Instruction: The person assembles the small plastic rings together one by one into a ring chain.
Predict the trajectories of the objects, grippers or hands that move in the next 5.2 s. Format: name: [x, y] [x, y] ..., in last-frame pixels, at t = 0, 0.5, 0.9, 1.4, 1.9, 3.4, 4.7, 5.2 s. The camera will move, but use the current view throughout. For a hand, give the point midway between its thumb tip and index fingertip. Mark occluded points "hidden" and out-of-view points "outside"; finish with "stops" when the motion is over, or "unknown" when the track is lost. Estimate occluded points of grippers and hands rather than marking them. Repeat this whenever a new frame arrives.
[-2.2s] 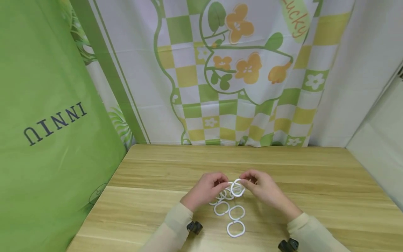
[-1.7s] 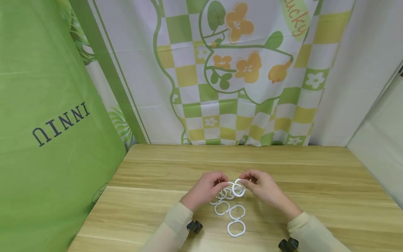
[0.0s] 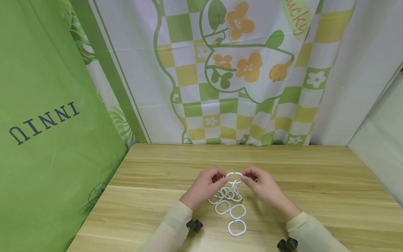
white plastic ring: [234, 178] [232, 179] [232, 178] [233, 181] [233, 182] [234, 184] [234, 189] [234, 189]
white plastic ring: [237, 228] [237, 228] [237, 228] [237, 228] [241, 232] [242, 199] [242, 194] [242, 195]
right hand: [243, 176] [242, 181] [242, 200] [244, 220] [242, 222] [246, 191] [246, 186] [245, 188]

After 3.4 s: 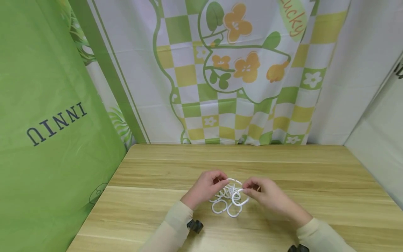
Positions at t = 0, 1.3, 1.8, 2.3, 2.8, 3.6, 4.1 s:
white plastic ring: [241, 197] [240, 192] [241, 194] [239, 190] [242, 182] [231, 179] [230, 178]
right hand: [245, 190] [244, 185] [244, 187] [244, 182] [248, 176] [242, 186] [242, 212]

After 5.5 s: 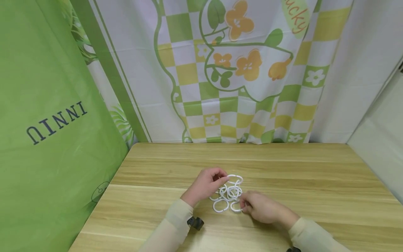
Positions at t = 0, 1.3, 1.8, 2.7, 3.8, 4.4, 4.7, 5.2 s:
white plastic ring chain: [229, 191] [231, 192] [231, 192] [232, 192] [234, 193] [234, 192] [231, 191] [223, 185]
white plastic ring: [234, 179] [236, 181] [236, 184] [235, 186] [235, 189] hidden hidden hidden
white plastic ring: [238, 206] [246, 197] [244, 188] [244, 192] [243, 181] [236, 181] [231, 175] [223, 167]
left hand: [231, 178] [233, 179] [235, 182] [235, 183] [234, 181] [233, 179] [228, 174] [219, 166]
right hand: [245, 208] [249, 188] [248, 181] [246, 181] [248, 174] [244, 176] [242, 177] [230, 201]

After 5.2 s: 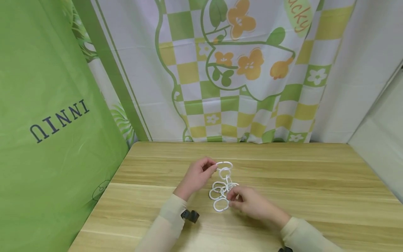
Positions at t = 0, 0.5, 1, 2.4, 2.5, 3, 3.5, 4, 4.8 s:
white plastic ring chain: [224, 184] [223, 183] [225, 184] [226, 186] [228, 186] [229, 188] [230, 189] [232, 189] [235, 188]
white plastic ring: [224, 166] [222, 164] [227, 170] [233, 177] [234, 180] [235, 182] [235, 185] [235, 185] [249, 189]
white plastic ring: [221, 204] [221, 205] [227, 205] [242, 197] [243, 193] [243, 186] [243, 189] [242, 190] [254, 178]
left hand: [220, 166] [218, 164] [223, 168] [229, 175] [231, 176] [234, 179] [236, 181] [237, 181] [222, 196]
right hand: [231, 201] [231, 209] [234, 207] [244, 188] [246, 185] [247, 178] [246, 180] [245, 182] [259, 171]

